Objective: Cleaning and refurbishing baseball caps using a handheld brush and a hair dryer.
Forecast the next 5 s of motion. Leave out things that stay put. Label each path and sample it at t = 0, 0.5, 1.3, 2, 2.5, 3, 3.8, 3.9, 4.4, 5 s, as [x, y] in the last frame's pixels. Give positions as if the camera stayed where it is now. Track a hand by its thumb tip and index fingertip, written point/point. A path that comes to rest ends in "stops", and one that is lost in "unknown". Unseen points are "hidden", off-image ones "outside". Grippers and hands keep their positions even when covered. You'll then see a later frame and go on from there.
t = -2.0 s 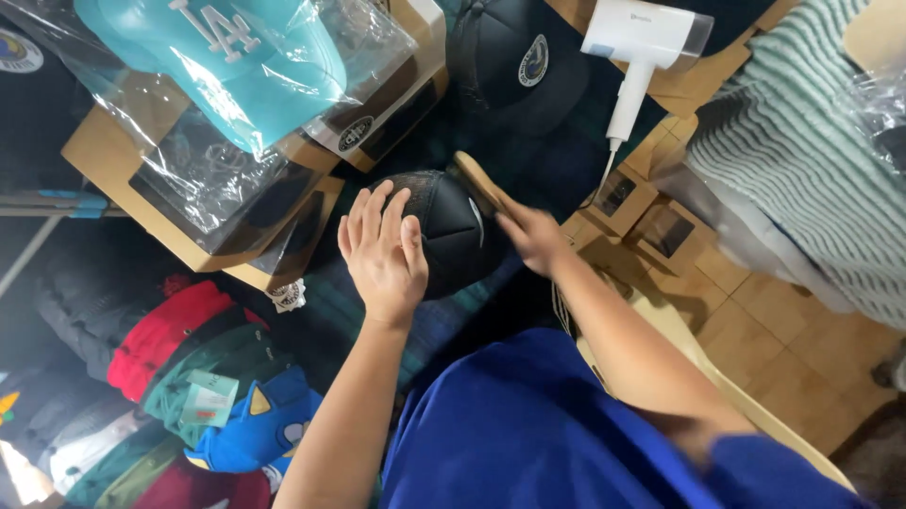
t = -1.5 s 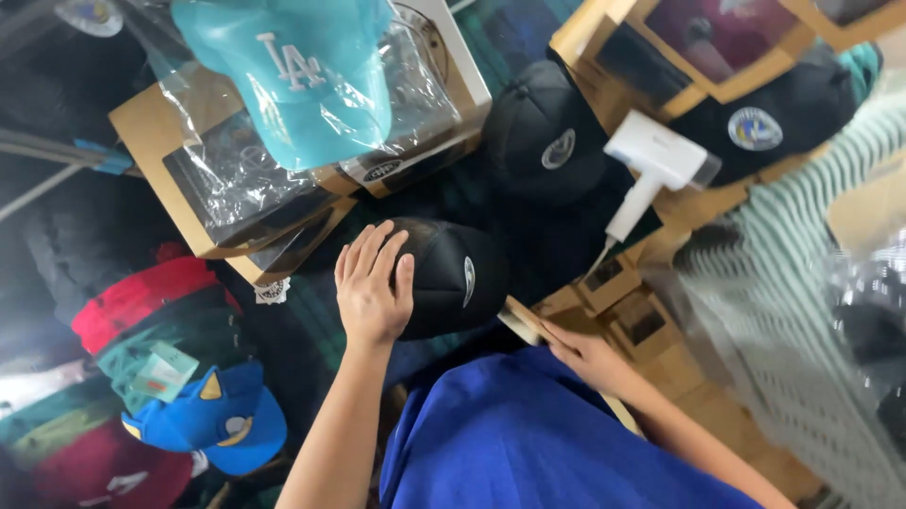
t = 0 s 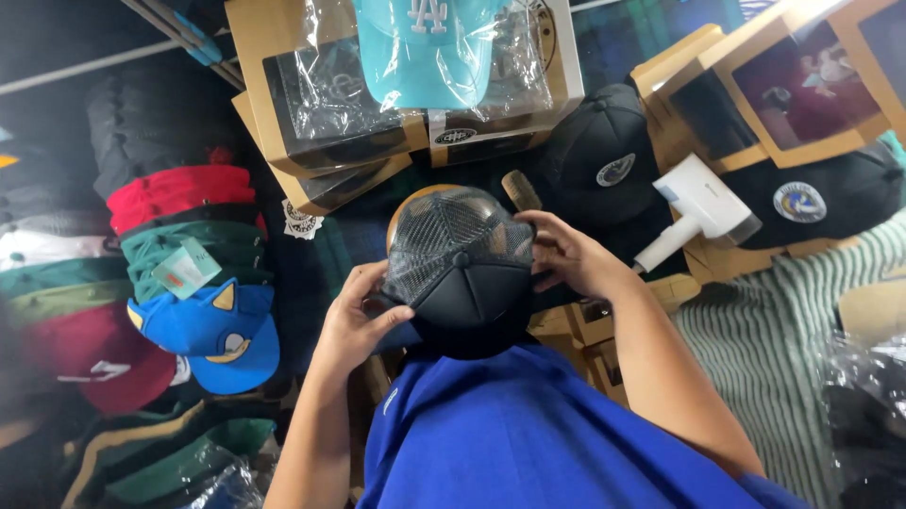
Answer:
white hair dryer: [701, 206] [701, 206] [705, 208] [569, 224] [538, 205] [413, 194] [499, 176] [533, 178] [570, 253] [571, 260]
black mesh cap with round logo: [462, 269] [447, 260] [461, 249] [460, 249] [450, 258] [441, 272] [443, 263] [449, 260] [447, 254] [443, 250]
left hand: [413, 313]/[393, 262] [385, 271]/[383, 239] [443, 231]/[434, 200] [442, 234]/[436, 203] [432, 234]/[428, 204] [358, 236]/[371, 203] [390, 283]/[381, 253] [402, 293]/[393, 268] [431, 317]/[423, 324] [501, 291]/[507, 297]
right hand: [527, 250]/[516, 215] [511, 256]/[506, 242] [664, 236]/[672, 234] [563, 278]/[571, 276] [541, 265]/[564, 254] [466, 251]/[466, 200] [521, 238]/[542, 206] [546, 242]/[572, 209] [557, 303]/[565, 293] [552, 311]/[568, 305]

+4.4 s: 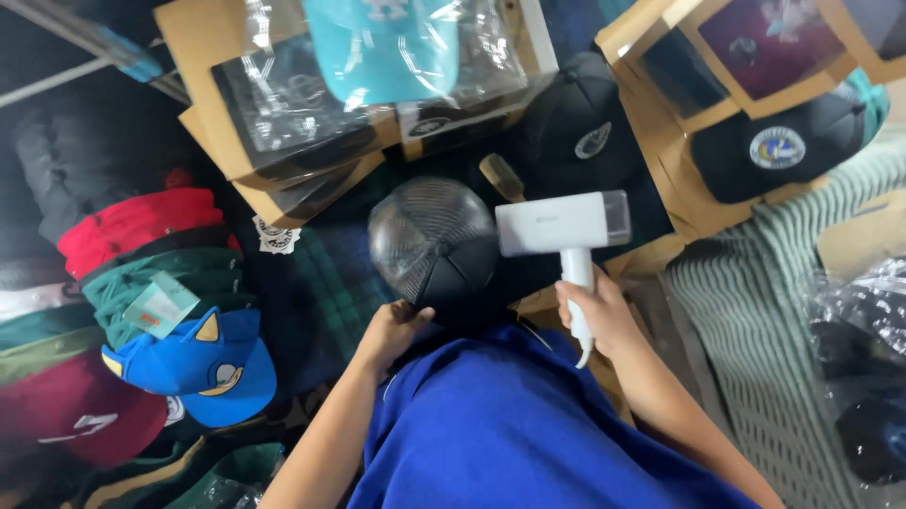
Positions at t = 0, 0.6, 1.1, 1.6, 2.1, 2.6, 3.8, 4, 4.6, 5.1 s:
white hair dryer: [563, 230] [563, 239] [559, 193] [546, 177] [437, 158] [517, 199] [603, 210] stops
black mesh cap with round logo: [436, 247] [431, 244] [423, 253] [420, 259] [422, 255] [425, 268] [437, 251] [436, 250] [476, 272] [533, 310]
left hand: [429, 314]/[422, 322] [496, 277]/[503, 282] [475, 311]/[472, 309] [359, 277]/[358, 273] [352, 226]/[357, 210] [368, 294]/[371, 280] [391, 298]/[363, 270] [393, 293]/[366, 263] [403, 307]/[401, 300] [459, 342]/[455, 332]
right hand: [556, 283]/[562, 271] [552, 291]/[566, 282] [574, 247]/[574, 228] [568, 231]/[561, 214] [495, 213]/[482, 171] [523, 256]/[544, 265] [586, 233]/[595, 221] [509, 236]/[498, 200] [537, 246]/[524, 205] [599, 245]/[584, 240]

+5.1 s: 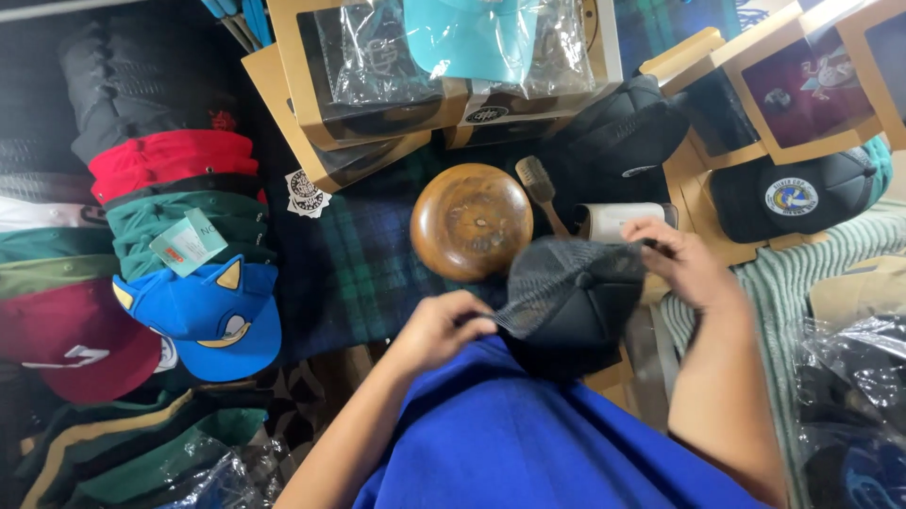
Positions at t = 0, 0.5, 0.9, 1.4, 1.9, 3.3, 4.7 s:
white hair dryer: [626, 222] [626, 222] [626, 222] [626, 222] [626, 222] [626, 222] [562, 244]
black mesh cap with round logo: [569, 304] [490, 265] [487, 273] [552, 317] [641, 330] [783, 231] [653, 178]
left hand: [495, 323]/[491, 313] [426, 283]/[426, 280] [425, 284]/[429, 280] [509, 326]/[516, 330] [576, 316]/[574, 327] [709, 241]/[695, 203] [551, 277]/[543, 228]
right hand: [638, 253]/[624, 246] [533, 203]/[532, 202] [534, 216]/[526, 219] [576, 310]/[568, 302] [626, 339]/[627, 328] [734, 277]/[729, 267] [685, 188]/[688, 174]

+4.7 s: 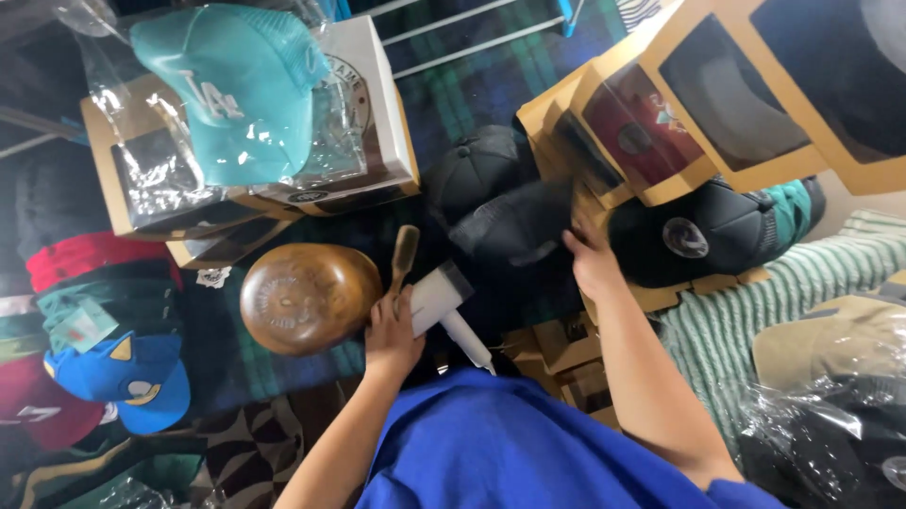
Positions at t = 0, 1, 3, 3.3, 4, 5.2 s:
white hair dryer: [437, 300] [438, 282] [421, 273] [421, 273] [421, 273] [442, 277]
black mesh cap with round logo: [512, 230] [489, 195] [460, 92] [444, 91] stops
black mesh cap with round logo: [697, 233] [697, 233] [623, 336] [581, 349] [294, 329] [309, 302]
black cap with round logo: [478, 167] hidden [462, 29] hidden hidden hidden
left hand: [421, 336]/[408, 288] [445, 307]/[427, 268] [464, 159]/[448, 171] [501, 271]/[508, 257] [201, 285]/[212, 267] [229, 286]/[254, 277]
right hand: [567, 234]/[578, 217] [652, 275]/[661, 284] [646, 376]/[644, 366] [597, 314]/[592, 299] [376, 324]/[378, 292] [463, 318]/[475, 292]

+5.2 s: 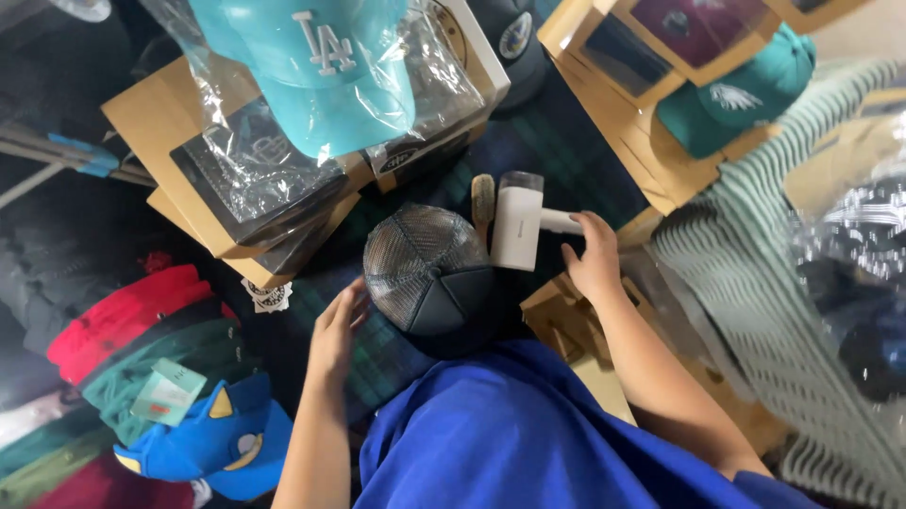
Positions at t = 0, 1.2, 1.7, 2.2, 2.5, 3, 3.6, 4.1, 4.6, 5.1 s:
wooden hand brush: [483, 209] [497, 220] [506, 226] [455, 222] [440, 207] [496, 269] [498, 244] [376, 246] [358, 393] [460, 223]
white hair dryer: [521, 222] [553, 146] stops
black mesh cap with round logo: [432, 276] [432, 276] [432, 276] [431, 274] [431, 270] [429, 263] [432, 269] [436, 263] [449, 229] [452, 260]
right hand: [565, 249]/[571, 220] [486, 253]/[484, 245] [526, 254]/[524, 223] [491, 237]/[482, 223] [475, 217]/[456, 201] [513, 289]/[506, 257] [519, 258]/[513, 235] [430, 240]/[415, 223] [374, 351]/[382, 339] [502, 247]/[484, 224]

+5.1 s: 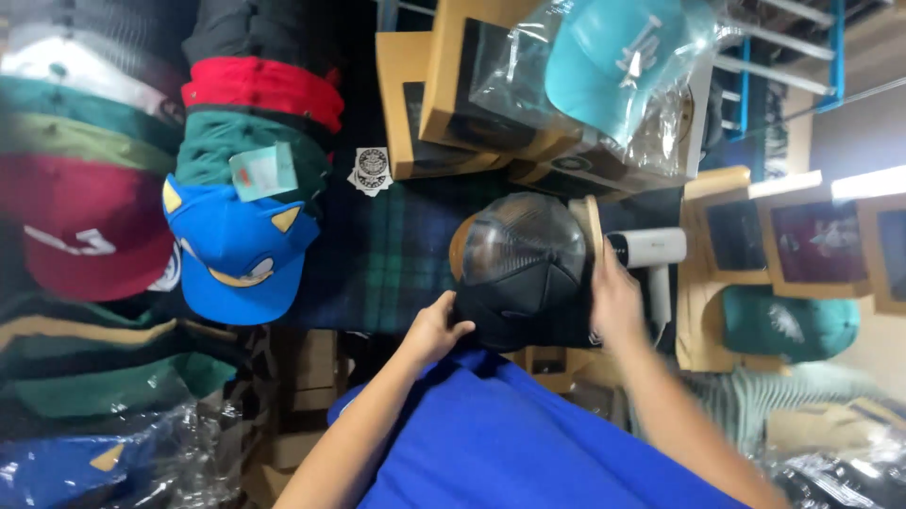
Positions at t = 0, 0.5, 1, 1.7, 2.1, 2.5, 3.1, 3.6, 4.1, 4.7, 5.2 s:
wooden hand brush: [590, 235] [581, 254] [579, 230] [578, 235] [586, 246] [574, 232] [587, 328] [574, 287] [565, 313] [575, 291] [576, 271]
black mesh cap with round logo: [521, 266] [492, 262] [487, 251] [542, 266] [541, 257] [544, 254] [548, 260] [545, 265] [539, 272] [537, 265] [543, 262]
left hand: [475, 322]/[460, 301] [460, 303]/[455, 300] [517, 326]/[506, 335] [539, 210]/[546, 200] [536, 212]/[540, 197] [537, 214]/[542, 197] [537, 218]/[545, 200] [560, 248]/[567, 215] [555, 253]/[562, 217] [555, 253]/[560, 216] [561, 242]/[568, 215]
right hand: [588, 281]/[586, 254] [583, 291]/[588, 255] [573, 272]/[583, 245] [590, 279]/[582, 272] [583, 288]/[596, 258] [569, 276]/[576, 250] [591, 359]/[593, 337] [557, 313]/[559, 305] [546, 333]/[553, 323] [558, 323]/[580, 311] [566, 301]/[583, 280]

